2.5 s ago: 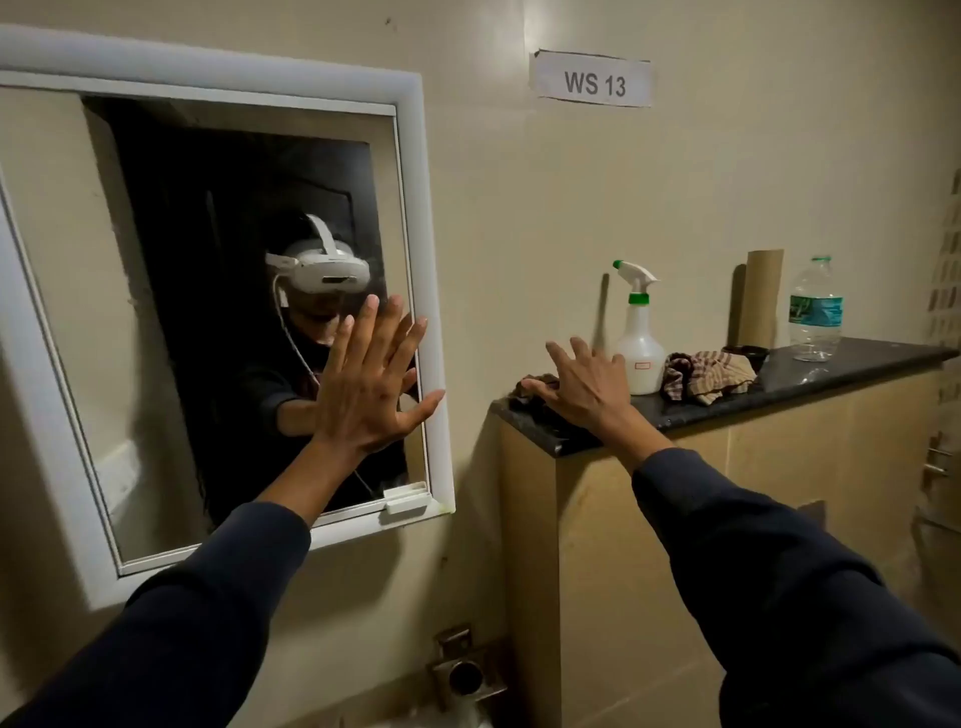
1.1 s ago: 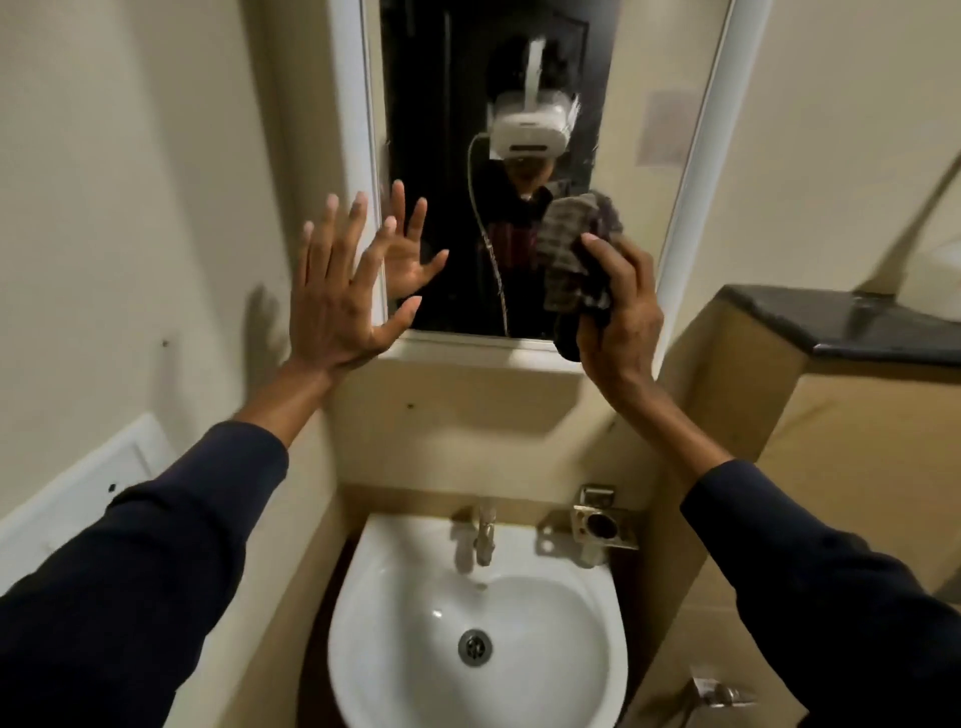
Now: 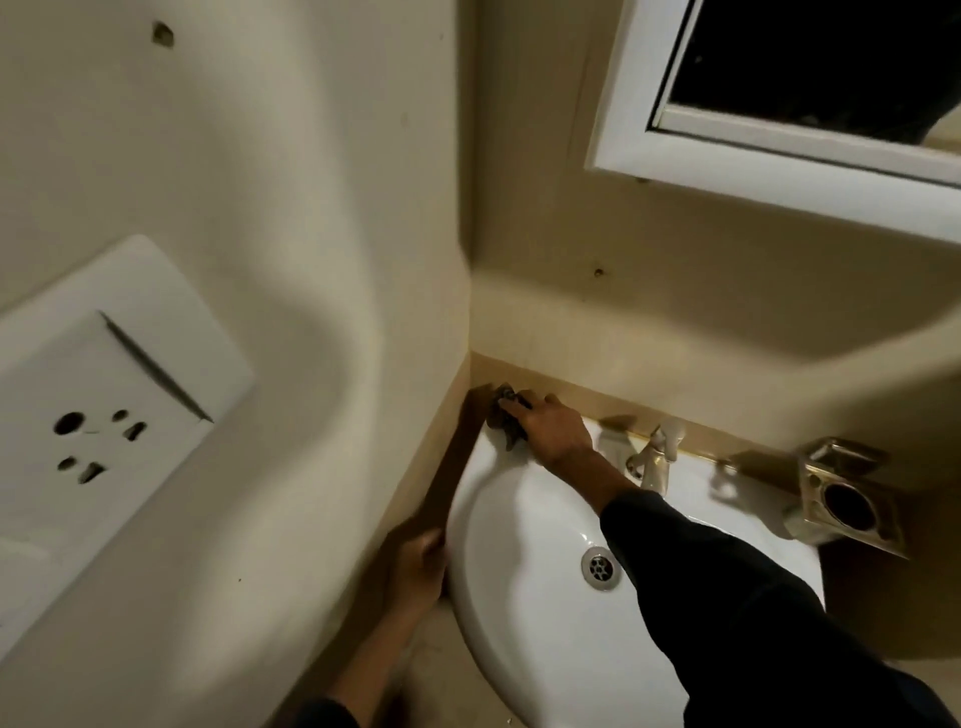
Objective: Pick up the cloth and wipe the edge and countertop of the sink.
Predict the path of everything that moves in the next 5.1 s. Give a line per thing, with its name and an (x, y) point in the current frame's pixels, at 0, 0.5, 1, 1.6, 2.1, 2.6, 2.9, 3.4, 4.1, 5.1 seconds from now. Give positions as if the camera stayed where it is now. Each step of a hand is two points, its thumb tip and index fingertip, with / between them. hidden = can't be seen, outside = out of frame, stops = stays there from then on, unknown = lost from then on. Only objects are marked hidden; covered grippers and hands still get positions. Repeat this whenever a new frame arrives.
dark grey checked cloth: (506, 413) (467, 464) (457, 493) (540, 423) (563, 428) (461, 455) (535, 425) (516, 429) (450, 563) outside
left hand: (451, 549)/(462, 538) (433, 544)/(444, 535) (412, 529)/(421, 533) (452, 548)/(445, 535) (452, 547)/(444, 535) (451, 545)/(444, 534) (451, 545)/(443, 534) (442, 541)/(445, 536) (430, 523)/(434, 533) (501, 672)/(464, 613)
right hand: (527, 427)/(506, 394) (482, 479)/(471, 457) (475, 508)/(460, 489) (574, 447)/(558, 417) (572, 456)/(578, 430) (493, 472)/(470, 454) (562, 448)/(539, 417) (527, 459)/(518, 436) (459, 596)/(445, 562) outside

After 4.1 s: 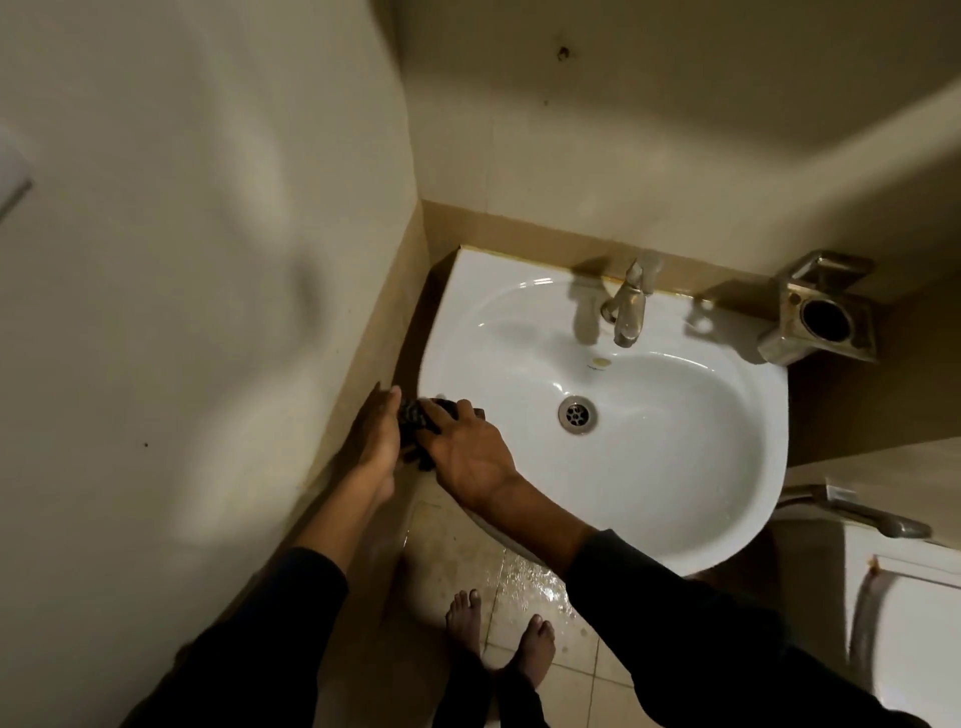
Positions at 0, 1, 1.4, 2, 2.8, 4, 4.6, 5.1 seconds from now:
dark grey checked cloth: (425, 425) (693, 554) (777, 458) (772, 396) (727, 338) (735, 345) (638, 337) (567, 305)
left hand: (399, 390)/(407, 400) (485, 513)/(444, 467) (479, 514)/(443, 464) (476, 458)/(429, 416) (451, 408)/(410, 382) (450, 407)/(409, 378) (447, 407)/(406, 379) (439, 404)/(404, 377)
right hand: (437, 454)/(420, 424) (726, 628)/(709, 553) (790, 505)/(789, 452) (781, 437)/(786, 388) (701, 363)/(715, 351) (713, 379)/(737, 360) (629, 380)/(639, 331) (556, 324)/(570, 310)

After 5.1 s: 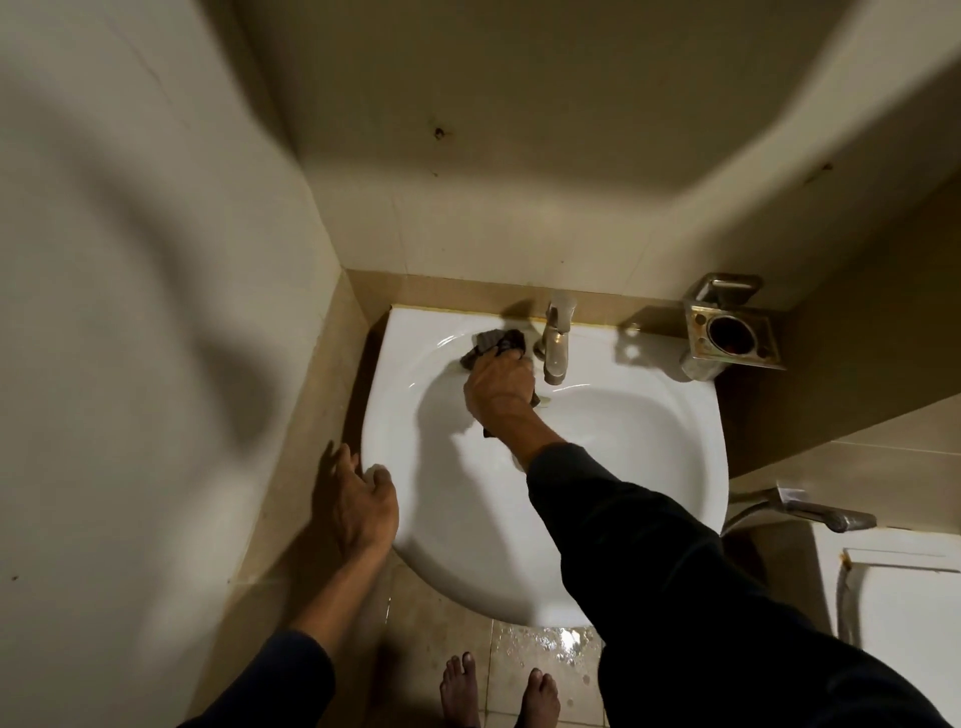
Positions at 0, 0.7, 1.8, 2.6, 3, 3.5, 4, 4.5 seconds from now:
dark grey checked cloth: (497, 350) (412, 333) (546, 328) (539, 375) (542, 352) (545, 354) (563, 386) (527, 413)
left hand: (379, 466)/(342, 444) (379, 451)/(349, 431) (399, 414)/(373, 380) (384, 427)/(374, 387) stops
right hand: (488, 369)/(502, 353) (430, 347)/(411, 331) (576, 358)/(548, 320) (592, 416)/(545, 370) (583, 387)/(556, 340) (577, 389)/(559, 339) (581, 397)/(563, 367) (529, 410)/(513, 392)

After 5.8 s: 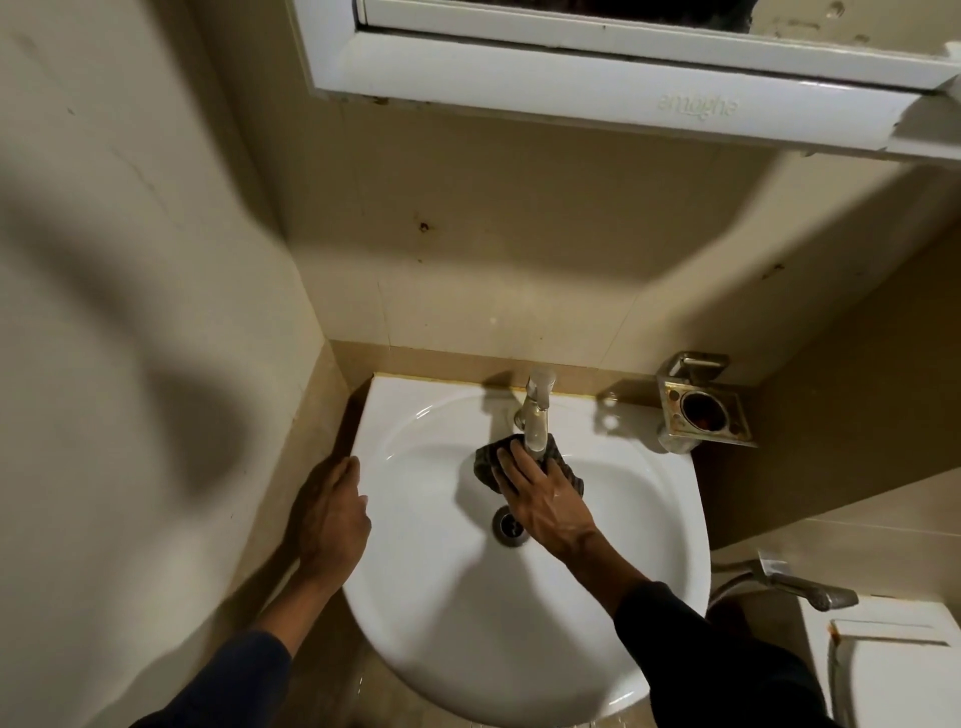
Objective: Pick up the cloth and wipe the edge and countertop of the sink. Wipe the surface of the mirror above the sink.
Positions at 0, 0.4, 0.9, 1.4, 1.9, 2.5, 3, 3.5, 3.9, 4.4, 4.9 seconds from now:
dark grey checked cloth: (518, 462) (531, 463) (547, 455) (571, 482) (617, 417) hidden hidden hidden hidden hidden hidden
left hand: (364, 501)/(352, 463) (365, 503)/(352, 465) (366, 503)/(352, 465) (369, 486)/(354, 451) (434, 370)/(424, 305) unknown
right hand: (528, 496)/(511, 470) (566, 493)/(531, 462) (561, 520)/(541, 460) (587, 480)/(564, 467) (640, 412)/(614, 375) unknown

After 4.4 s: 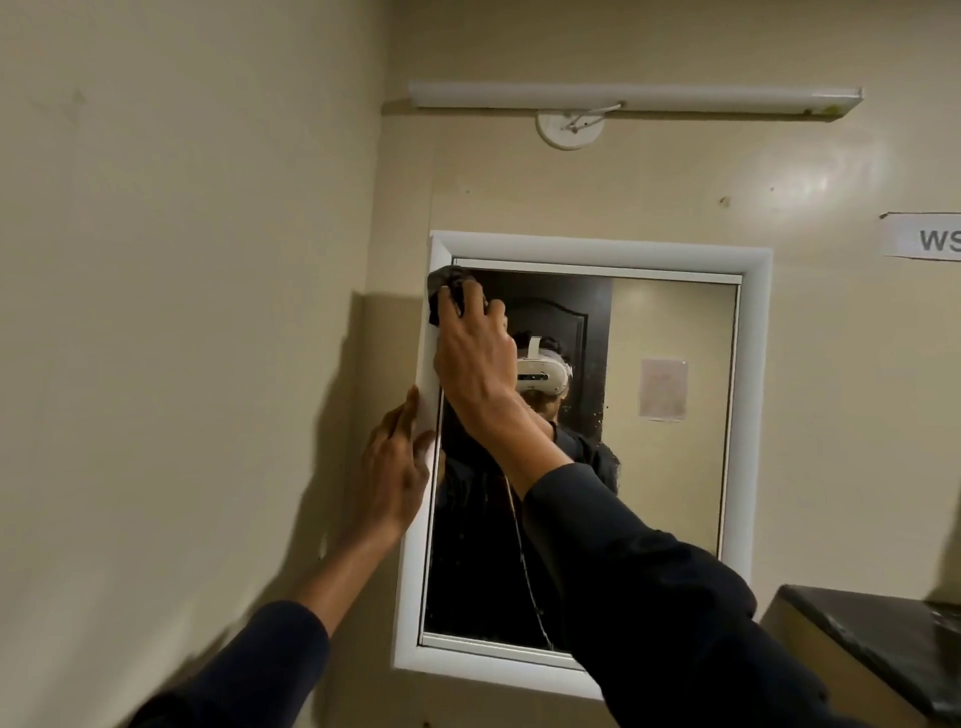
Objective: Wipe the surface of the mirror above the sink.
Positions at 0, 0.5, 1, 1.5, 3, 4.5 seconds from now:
dark grey checked cloth: (452, 294) (645, 327) (678, 355) (460, 363) (524, 400) (620, 450)
right hand: (460, 335)/(457, 288) (640, 362)/(653, 330) (666, 372)/(684, 345) (449, 393)/(461, 357) (504, 429)/(514, 398) (601, 477)/(621, 447)

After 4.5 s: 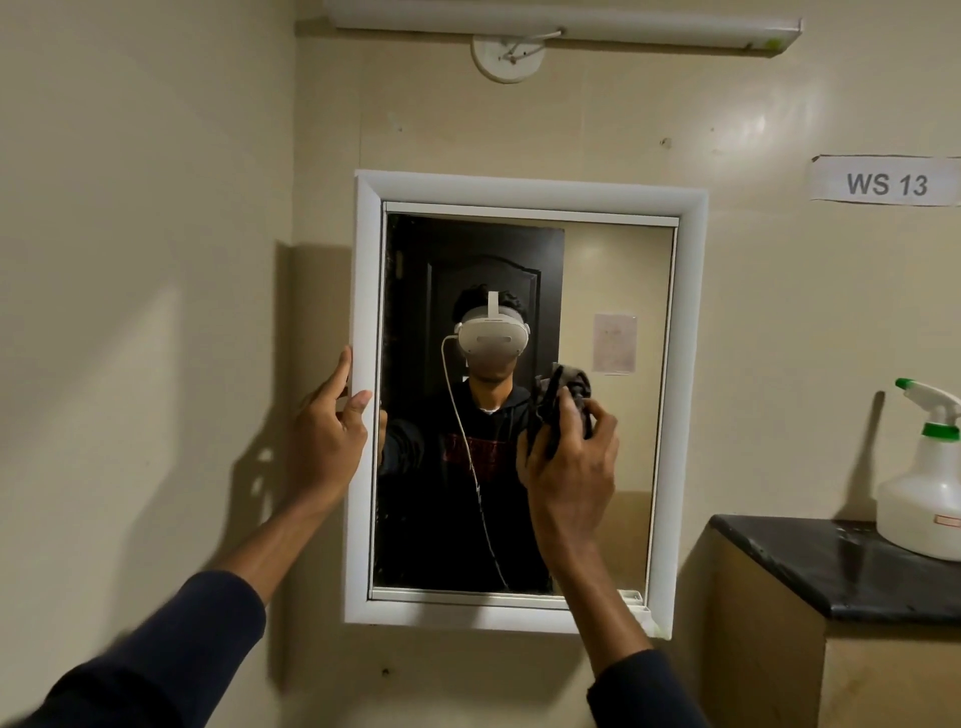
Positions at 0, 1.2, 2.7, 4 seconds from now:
dark grey checked cloth: (562, 398) (619, 478) (488, 556) (388, 421)
left hand: (365, 391)/(345, 349) (365, 393)/(343, 352) (362, 394)/(340, 352) (348, 541)/(342, 510)
right hand: (543, 425)/(562, 394) (609, 498)/(628, 472) (529, 601)/(499, 558) (415, 442)/(387, 420)

